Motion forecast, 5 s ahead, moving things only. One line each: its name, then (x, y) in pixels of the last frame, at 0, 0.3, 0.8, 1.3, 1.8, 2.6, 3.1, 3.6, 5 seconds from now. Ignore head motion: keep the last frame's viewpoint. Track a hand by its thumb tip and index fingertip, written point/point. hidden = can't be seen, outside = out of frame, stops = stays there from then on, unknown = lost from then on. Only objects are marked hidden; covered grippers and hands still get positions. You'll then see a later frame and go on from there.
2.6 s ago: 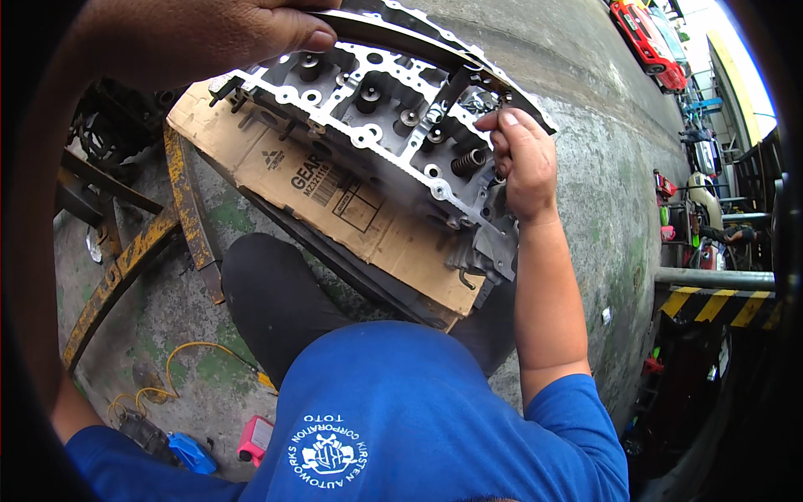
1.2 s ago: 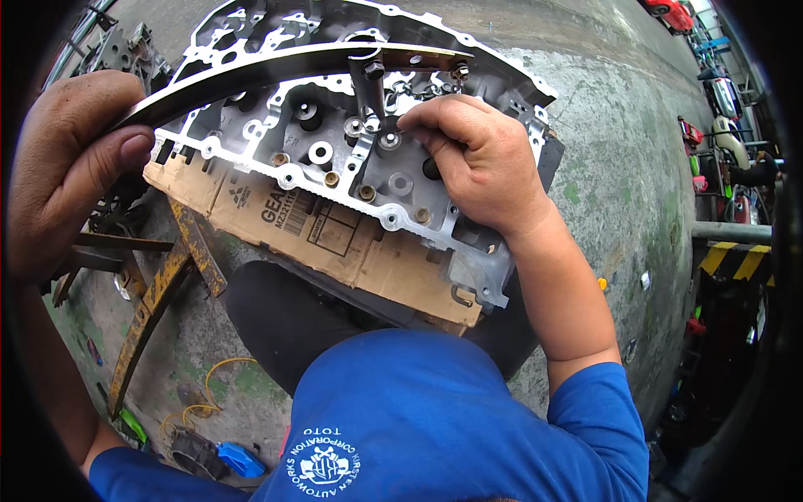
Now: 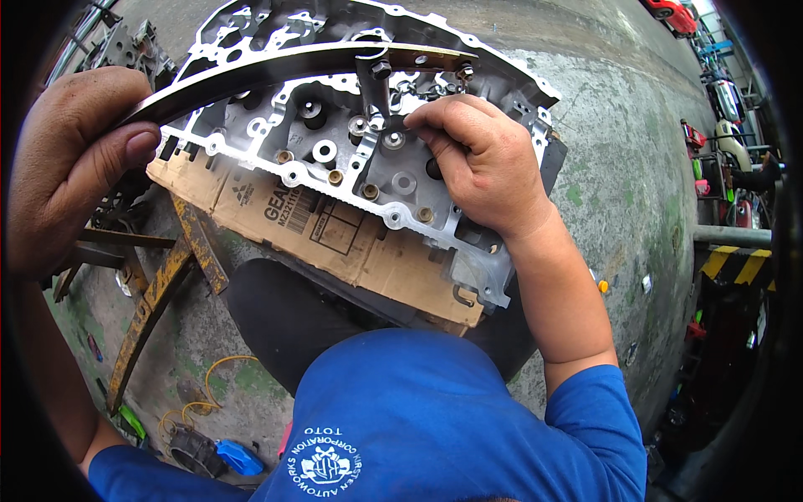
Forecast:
metal valve spring compressor lever: (311, 58) (311, 58) (316, 56) (314, 57) (314, 57) (313, 57) (314, 58) (313, 58) (359, 117)
left hand: (149, 139)/(118, 148) (148, 140)/(115, 148) (151, 139)/(123, 145) (153, 138)/(120, 149) (153, 139)/(121, 150) (150, 142)/(121, 150) (151, 143)/(122, 151) (147, 144)/(117, 151) (228, 209)/(220, 194)

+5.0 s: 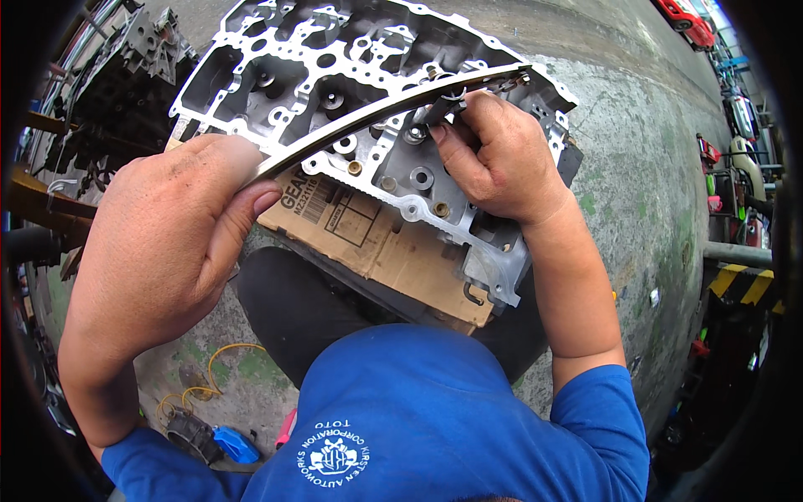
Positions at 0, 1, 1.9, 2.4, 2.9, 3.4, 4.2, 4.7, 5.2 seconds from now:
left hand: (249, 191)/(241, 176) (272, 208)/(283, 170) (276, 203)/(274, 192) (269, 200)/(270, 188) (249, 206)/(252, 193) (253, 218)/(255, 197) (276, 190)/(286, 144) (268, 190)/(296, 143) (274, 193)/(295, 155)
right hand: (439, 134)/(447, 110) (438, 135)/(445, 112) (433, 124)/(442, 106) (492, 109)/(502, 93) (483, 93)/(482, 83) (477, 97)/(482, 90) (508, 101)/(505, 82) (567, 91)/(553, 71) (521, 132)/(530, 115)

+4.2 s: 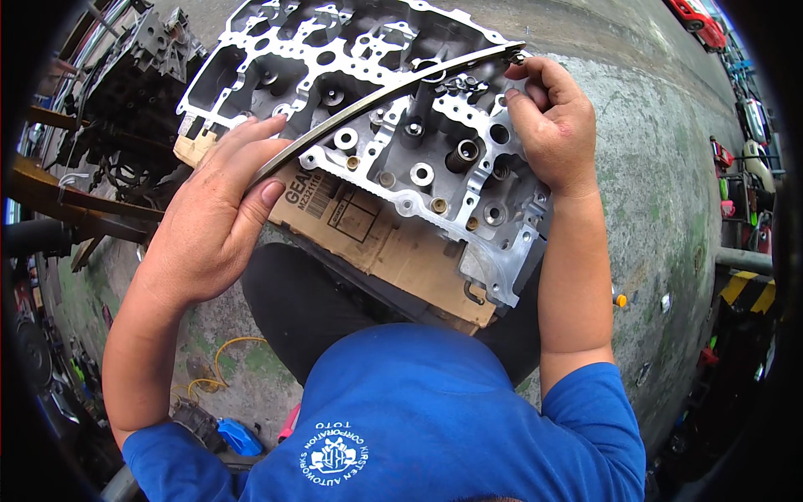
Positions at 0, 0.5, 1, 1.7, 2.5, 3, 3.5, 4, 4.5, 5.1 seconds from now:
metal valve spring compressor lever: (374, 99) (379, 103) (390, 111) (394, 111) (403, 119) stops
thin pick tool: hidden hidden (510, 118) (452, 130) (433, 131) (427, 136) stops
left hand: (275, 184)/(286, 140) (268, 185)/(296, 139) (274, 187)/(295, 151) (277, 186)/(292, 156) (294, 186)/(294, 174) (305, 192)/(302, 167) stops
right hand: (511, 96)/(507, 77) (570, 84)/(555, 64) (522, 126)/(530, 108) (486, 138)/(480, 132) (454, 157)/(452, 149) (451, 160)/(446, 150) (459, 150)/(451, 144) (452, 157)/(444, 144) stops

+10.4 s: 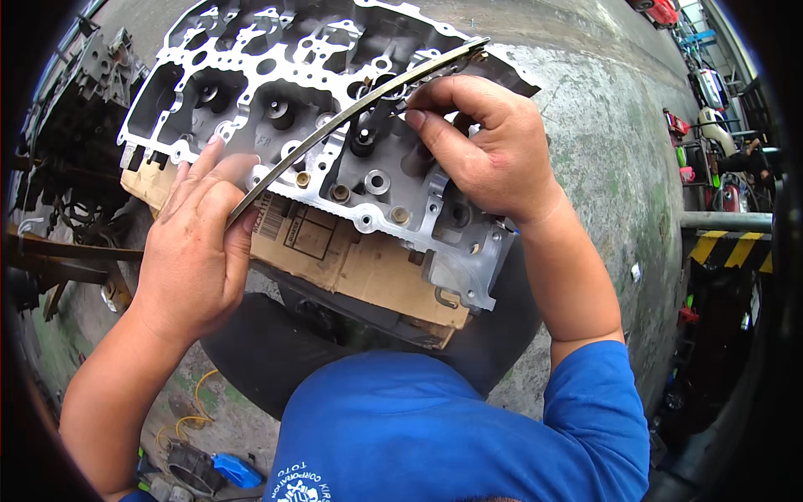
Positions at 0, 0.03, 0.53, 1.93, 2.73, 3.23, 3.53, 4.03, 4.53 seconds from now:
metal valve spring compressor lever: (345, 114) (347, 112) (352, 108) (343, 118) (344, 118) (342, 118) (327, 107) (250, 80) (271, 111)
thin pick tool: (399, 112) (397, 111) (390, 110) (386, 136) (383, 138) (381, 137) (506, 184) (551, 297) hidden
left hand: (240, 211)/(238, 199) (241, 212)/(235, 205) (236, 210)/(231, 205) (244, 213)/(236, 206) (242, 214)/(237, 207) (239, 214)/(235, 202) (234, 192)/(233, 163) (115, 85)/(90, 131) (208, 240)/(190, 215)
right hand: (423, 121)/(420, 109) (419, 120)/(416, 108) (410, 116)/(405, 101) (412, 141)/(411, 129) (410, 145)/(404, 132) (415, 142)/(407, 131) (538, 196)/(546, 185) (565, 274)/(564, 264) (512, 265)/(516, 240)

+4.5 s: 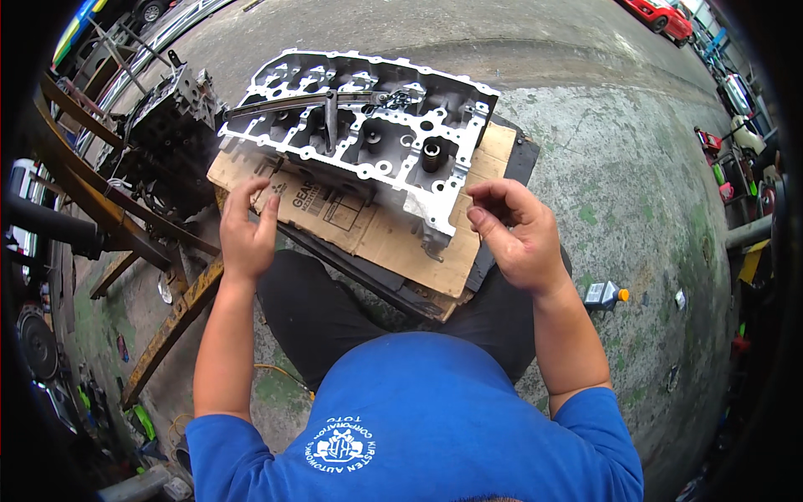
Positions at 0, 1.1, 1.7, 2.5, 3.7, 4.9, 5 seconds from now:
aluminium cylinder head: (358, 129) (358, 129) (359, 145) (344, 120) (385, 117) (354, 168) (354, 168)
left hand: (271, 201)/(262, 184) (324, 282)/(319, 273) (340, 280)/(333, 266) (414, 229)/(388, 197) (418, 239)/(424, 208) (140, 461)/(125, 426) (176, 485)/(162, 457)
right hand: (477, 213)/(475, 193) (434, 234)/(431, 271) (445, 237)/(441, 270) (453, 228)/(441, 263) (426, 245)/(416, 277) (673, 481)/(699, 450) outside/(675, 490)

